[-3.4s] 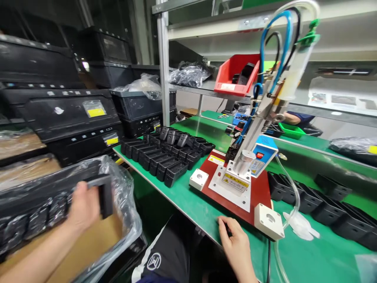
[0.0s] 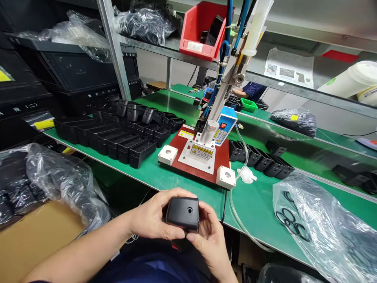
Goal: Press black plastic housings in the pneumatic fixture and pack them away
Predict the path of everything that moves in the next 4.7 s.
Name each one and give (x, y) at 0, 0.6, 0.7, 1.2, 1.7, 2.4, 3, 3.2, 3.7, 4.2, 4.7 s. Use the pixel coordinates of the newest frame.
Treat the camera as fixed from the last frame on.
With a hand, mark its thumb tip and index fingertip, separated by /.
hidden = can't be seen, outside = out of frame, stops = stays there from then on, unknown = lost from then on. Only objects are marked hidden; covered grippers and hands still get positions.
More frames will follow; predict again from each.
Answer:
black ribbed plastic cover: (183, 215) (195, 197) (195, 188) (216, 120) (215, 125) stops
black rubber ring: hidden hidden hidden hidden hidden hidden (295, 205) (286, 173) (213, 120) (214, 120) (216, 121)
left hand: (184, 238)/(194, 200) (187, 203)/(188, 183) (188, 189)/(188, 175) (207, 109)/(207, 112) (204, 115)/(205, 117) (168, 154)/(171, 149) stops
right hand: (189, 236)/(197, 204) (195, 209)/(205, 187) (197, 200)/(209, 177) (220, 123)/(224, 115) (221, 127)/(222, 121) (286, 203)/(288, 206) (301, 204)/(299, 204) (284, 169)/(289, 169) (212, 122)/(208, 122) (212, 123)/(213, 119) (225, 147)/(228, 137)

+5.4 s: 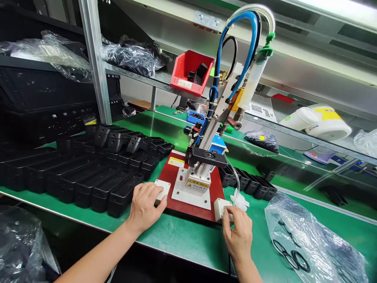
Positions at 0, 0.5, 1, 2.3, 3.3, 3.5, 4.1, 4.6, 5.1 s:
left hand: (163, 195)/(163, 192) (158, 194)/(160, 187) (159, 194)/(161, 187) (159, 194)/(161, 187) (159, 195)/(161, 187) (159, 194)/(161, 187) (159, 195)/(161, 188) (159, 195)/(161, 187) (179, 203)/(180, 193)
right hand: (226, 214)/(225, 211) (234, 217)/(232, 209) stops

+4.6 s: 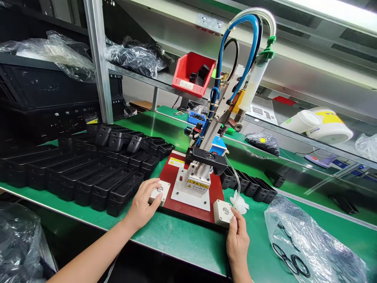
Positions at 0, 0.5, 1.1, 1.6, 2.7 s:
left hand: (158, 194)/(161, 187) (179, 202)/(180, 193) (167, 203)/(169, 182) (164, 201)/(161, 180) (128, 179)/(130, 175)

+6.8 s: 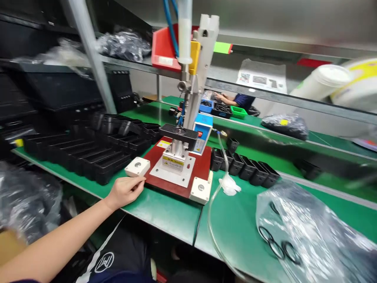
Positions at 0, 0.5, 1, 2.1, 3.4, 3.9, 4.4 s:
black plastic housing: hidden (186, 236) (159, 220) (145, 230) (178, 123) (179, 126) (180, 127)
left hand: (141, 182)/(145, 181) (181, 262)/(195, 217) (150, 246)/(160, 218) (156, 221)/(164, 192) (173, 116)/(173, 117) (170, 114)/(177, 119) (168, 115)/(178, 119)

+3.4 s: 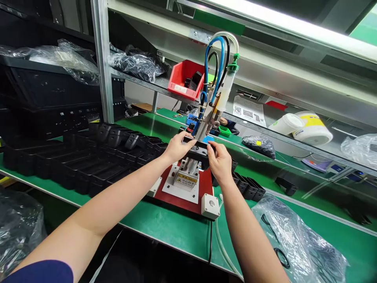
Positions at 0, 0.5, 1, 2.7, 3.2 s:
black ribbed plastic cover: (198, 155) (199, 156) (199, 156) (199, 155) (189, 184)
black plastic housing: (199, 147) (199, 150) (200, 150) (201, 147) (194, 177)
left hand: (195, 140)/(193, 140) (193, 139)/(197, 142) (192, 139)/(197, 143) (187, 139)/(192, 139) (176, 167)/(173, 154)
right hand: (209, 146)/(207, 142) (212, 146)/(204, 144) (210, 144)/(202, 145) (220, 149)/(213, 145) (214, 181)/(210, 172)

